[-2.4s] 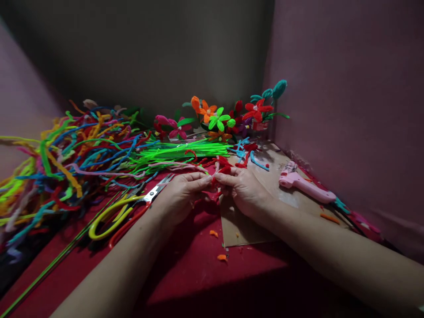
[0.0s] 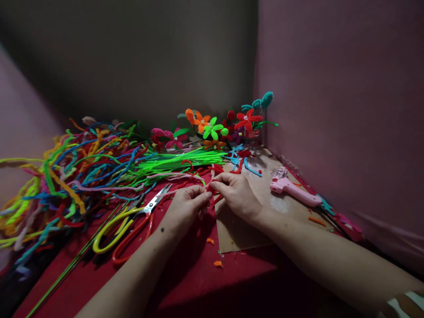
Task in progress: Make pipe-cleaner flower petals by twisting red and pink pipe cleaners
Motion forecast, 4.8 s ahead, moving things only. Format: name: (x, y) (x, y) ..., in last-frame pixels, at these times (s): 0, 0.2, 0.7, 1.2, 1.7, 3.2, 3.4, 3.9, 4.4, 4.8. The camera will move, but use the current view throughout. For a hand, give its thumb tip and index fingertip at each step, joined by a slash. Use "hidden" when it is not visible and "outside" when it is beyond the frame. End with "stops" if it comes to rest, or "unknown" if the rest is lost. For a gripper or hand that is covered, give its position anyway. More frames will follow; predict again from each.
red pipe-cleaner petal piece: (215, 179) (214, 177) (214, 173) (221, 173) (224, 172) (213, 185) (214, 182) (223, 172) (228, 175) (228, 173)
left hand: (216, 193)/(210, 203) (217, 193)/(211, 204) (210, 189)/(206, 189) (207, 189)/(209, 190) (201, 180)/(204, 191) (217, 197)/(211, 211) (212, 197)/(203, 208) (217, 183)/(209, 191) (224, 180)/(221, 183) (229, 184)/(225, 186)
right hand: (211, 184)/(210, 190) (215, 181)/(212, 188) (207, 184)/(207, 192) (201, 197)/(207, 209) (202, 198)/(207, 206) (213, 185)/(210, 183) (215, 186)/(210, 187) (195, 237)/(196, 237) (194, 239)/(197, 241) (194, 239)/(197, 242)

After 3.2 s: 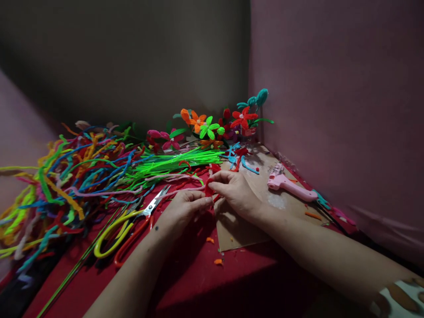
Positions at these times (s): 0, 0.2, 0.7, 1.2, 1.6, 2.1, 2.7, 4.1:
red pipe-cleaner petal piece: (211, 186) (211, 184) (219, 173) (224, 175) (224, 173) (222, 168) (207, 166) (211, 172)
left hand: (215, 198)/(209, 212) (210, 198)/(201, 209) (215, 183)/(207, 192) (221, 180)/(218, 183) (226, 184)/(223, 186) (219, 171)/(218, 175) (208, 172)/(202, 177) (212, 177)/(210, 184)
right hand: (210, 186)/(208, 184) (212, 187)/(207, 188) (194, 238)/(196, 238) (194, 240)/(197, 242) (193, 240)/(197, 242) (196, 242)/(198, 243) (226, 178)/(224, 173) (233, 167)/(228, 166)

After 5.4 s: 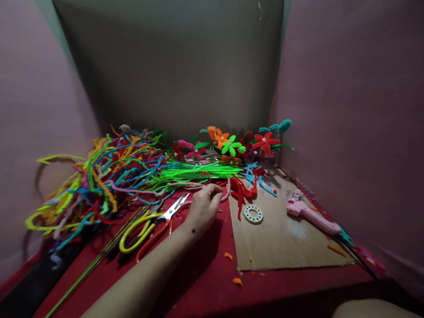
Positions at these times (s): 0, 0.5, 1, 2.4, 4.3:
thin wire stem: hidden (215, 211) hidden (208, 199) (198, 208)
tangled pile of multicolored pipe cleaners: (106, 179) (106, 179) (106, 179) (106, 179) (115, 176)
left hand: (221, 194)/(225, 195) (211, 198)/(216, 199) (215, 204)/(213, 211) (210, 202)/(209, 201) (97, 147)/(95, 144)

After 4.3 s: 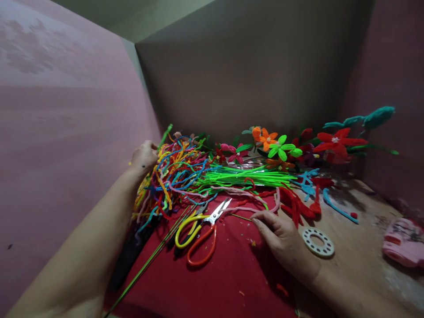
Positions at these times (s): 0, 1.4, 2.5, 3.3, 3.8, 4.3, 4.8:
tangled pile of multicolored pipe cleaners: (171, 175) (164, 176) (168, 174) (172, 172) (163, 174) (166, 170) (159, 171)
bunch of crinkled pink pipe cleaners: hidden hidden hidden hidden hidden (185, 154) (193, 158)
left hand: (160, 152)/(158, 149) (157, 159)/(155, 158) (166, 173)/(166, 162) (188, 154)/(188, 154) (199, 166)/(192, 159) (193, 155)/(192, 158) (194, 165)/(196, 168)
right hand: (256, 219)/(250, 223) (255, 220)/(249, 223) (255, 220)/(249, 226) (255, 220)/(249, 226) (256, 219)/(250, 224) (258, 213)/(254, 217) (184, 158)/(184, 158)

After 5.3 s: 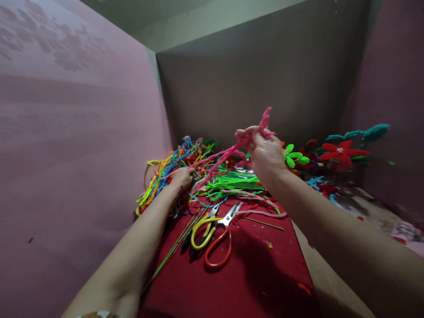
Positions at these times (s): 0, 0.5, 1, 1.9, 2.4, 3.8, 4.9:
tangled pile of multicolored pipe cleaners: (171, 175) (180, 176) (181, 176) (174, 174) (170, 177) (173, 177) hidden
bunch of crinkled pink pipe cleaners: (232, 151) (249, 218) (252, 247) (249, 249) stops
pink pipe cleaner: hidden hidden hidden hidden hidden (229, 217) (239, 242)
left hand: (198, 174)/(197, 170) (198, 164)/(200, 156) (191, 174)/(191, 173) (190, 177)/(191, 175) (188, 178)/(190, 175) (200, 184)/(204, 173) unknown
right hand: (251, 128)/(249, 131) (280, 188)/(280, 188) (272, 215)/(277, 217) (203, 166)/(200, 162) (198, 171)/(199, 168) (271, 196)/(267, 204) (267, 238)/(255, 234)

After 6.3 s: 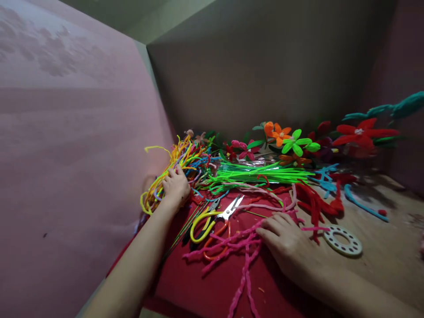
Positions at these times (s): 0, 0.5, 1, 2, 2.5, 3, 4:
tangled pile of multicolored pipe cleaners: (179, 174) (182, 171) (192, 170) (177, 171) stops
pink pipe cleaner: hidden hidden hidden (197, 150) (202, 142) (234, 209) (235, 220)
left hand: (186, 180)/(179, 167) (188, 180)/(184, 174) (196, 146)/(193, 146) (188, 152)/(190, 152) (183, 161)/(187, 162) (192, 152)/(195, 150) (202, 154)/(202, 155)
right hand: (265, 233)/(255, 233) (267, 234)/(255, 236) (267, 237)/(254, 235) (196, 148)/(195, 152) (208, 123)/(204, 124) (262, 192)/(261, 195) (205, 156)/(204, 157)

